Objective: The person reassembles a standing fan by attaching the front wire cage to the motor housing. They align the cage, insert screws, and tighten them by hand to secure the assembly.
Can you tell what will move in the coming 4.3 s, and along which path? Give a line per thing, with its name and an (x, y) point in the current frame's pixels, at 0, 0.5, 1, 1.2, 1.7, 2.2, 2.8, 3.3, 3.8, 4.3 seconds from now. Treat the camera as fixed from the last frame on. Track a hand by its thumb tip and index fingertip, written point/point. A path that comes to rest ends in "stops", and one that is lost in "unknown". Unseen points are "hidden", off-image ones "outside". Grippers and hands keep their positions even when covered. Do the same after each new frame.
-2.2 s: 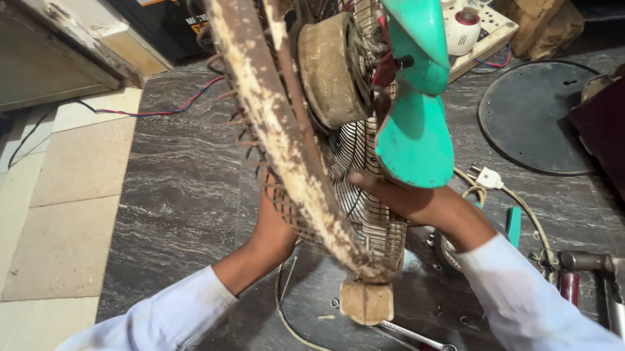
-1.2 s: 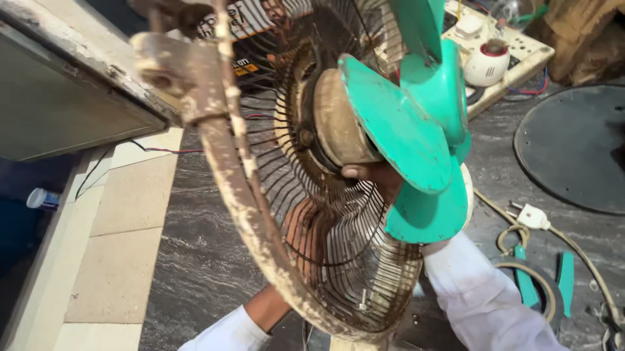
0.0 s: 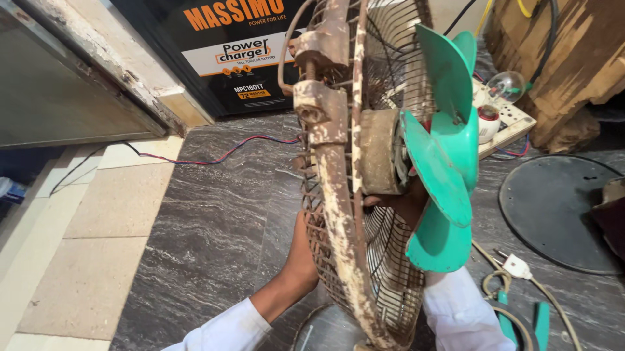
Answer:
table fan with green blades and rusty wire cage: (379, 171) (390, 151) (403, 143) (412, 142) (420, 138) (422, 139) (417, 142) (408, 183) (407, 180) (408, 186)
left hand: (344, 235)/(329, 203) (354, 220)/(347, 189) (360, 211)/(349, 181) (370, 207)/(375, 199) (375, 210)/(378, 203) (374, 205)/(382, 203) (375, 191)/(378, 182) (374, 177)/(384, 178) (363, 176)/(380, 180) (365, 174)/(380, 179)
right hand: (368, 188)/(407, 148) (373, 175)/(411, 134) (385, 176)/(431, 138) (388, 167)/(434, 130) (403, 173)/(445, 143) (409, 172)/(445, 146) (428, 293)/(433, 264) outside/(416, 346) outside outside/(447, 344)

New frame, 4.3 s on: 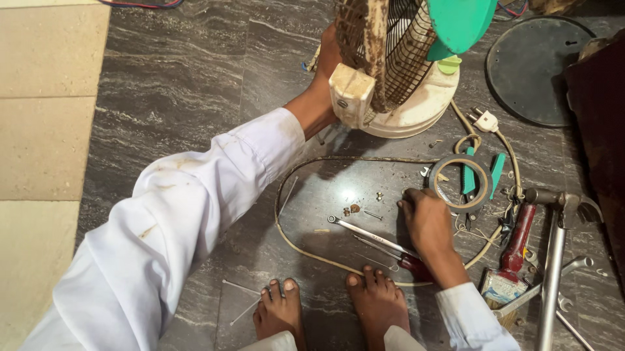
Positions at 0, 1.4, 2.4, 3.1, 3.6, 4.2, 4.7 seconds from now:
table fan with green blades and rusty wire cage: (400, 44) (381, 49) (375, 48) outside outside outside outside
left hand: (357, 26)/(372, 35) (333, 20)/(354, 31) (317, 42)/(337, 51) (348, 28)/(368, 36) (359, 37)/(367, 46) (377, 45)/(390, 35) (377, 43)/(391, 36)
right hand: (403, 202)/(407, 196) (435, 232)/(443, 230) (401, 197)/(405, 196) (402, 94)/(400, 95) (388, 84)/(385, 80) (414, 26)/(417, 28) (398, 32)/(405, 24)

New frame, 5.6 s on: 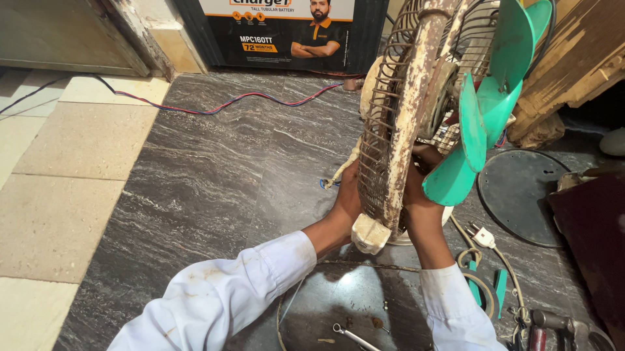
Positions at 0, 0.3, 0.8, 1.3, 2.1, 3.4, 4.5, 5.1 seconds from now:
table fan with green blades and rusty wire cage: (430, 117) (430, 113) (416, 152) (416, 150) (417, 126) (431, 108) stops
left hand: (381, 167)/(391, 164) (378, 161)/(389, 152) (372, 140)/(393, 134) (373, 142)/(390, 136) (367, 144)/(382, 141) (386, 162)/(393, 152) (385, 161)/(393, 150) (385, 167)/(395, 162)
right hand: (399, 158)/(399, 155) (404, 152)/(408, 145) (413, 146)/(411, 136) (407, 176)/(414, 139) (328, 247)/(324, 233) (402, 150)/(413, 148) (412, 146)/(415, 144) (407, 147)/(407, 138)

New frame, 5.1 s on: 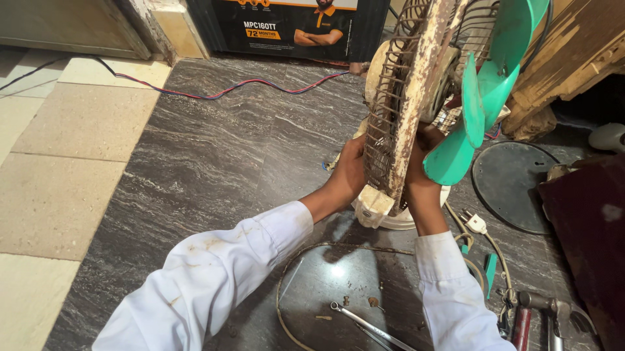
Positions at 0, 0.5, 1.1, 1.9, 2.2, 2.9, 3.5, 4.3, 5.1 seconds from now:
left hand: (385, 153)/(395, 148) (381, 153)/(391, 149) (376, 152)/(385, 149) (375, 153)/(385, 151) (373, 152)/(381, 150) (378, 140)/(385, 137) (379, 124)/(388, 120) (376, 120)/(388, 124) (373, 114)/(390, 122)

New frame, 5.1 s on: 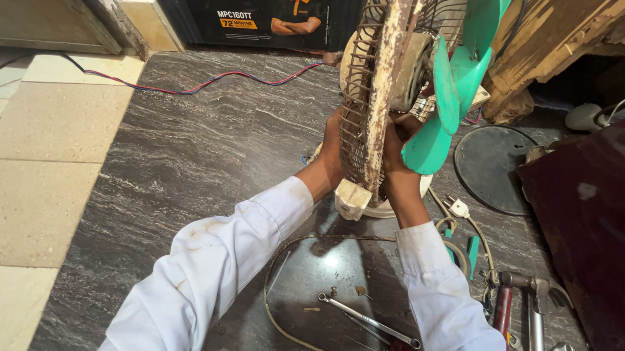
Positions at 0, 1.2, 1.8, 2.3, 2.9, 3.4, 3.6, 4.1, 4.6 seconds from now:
right hand: (384, 119)/(382, 123) (387, 119)/(385, 122) (387, 122)/(388, 126) (386, 119)/(385, 126) (391, 120)/(391, 117) (391, 125)/(388, 120) (391, 124)/(388, 119) (384, 127)/(385, 132) (401, 239)/(401, 240)

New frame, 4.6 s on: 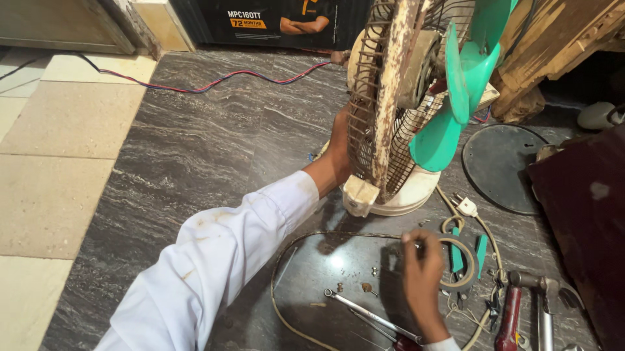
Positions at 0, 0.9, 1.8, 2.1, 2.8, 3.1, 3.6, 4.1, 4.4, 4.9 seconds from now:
table fan with green blades and rusty wire cage: (413, 88) (420, 86) (422, 78) (416, 86) (416, 87) (428, 100) (417, 93) (423, 89) (424, 94) (427, 94)
left hand: (361, 99)/(383, 107) (367, 96)/(395, 98) (374, 113)/(391, 104) (365, 119)/(383, 114) (358, 119)/(374, 126) (362, 146)/(367, 131) (359, 169)/(365, 153) (370, 220)/(374, 207) (370, 253)/(372, 245) (341, 181)/(344, 179)
right hand: (407, 238)/(407, 240) (422, 112)/(497, 26) (437, 91)/(497, 54) (430, 92)/(495, 45) (434, 122)/(443, 110) (442, 134)/(451, 116) (413, 188)/(418, 176) (402, 128)/(421, 109) (407, 105)/(421, 89) (393, 92)/(406, 75)

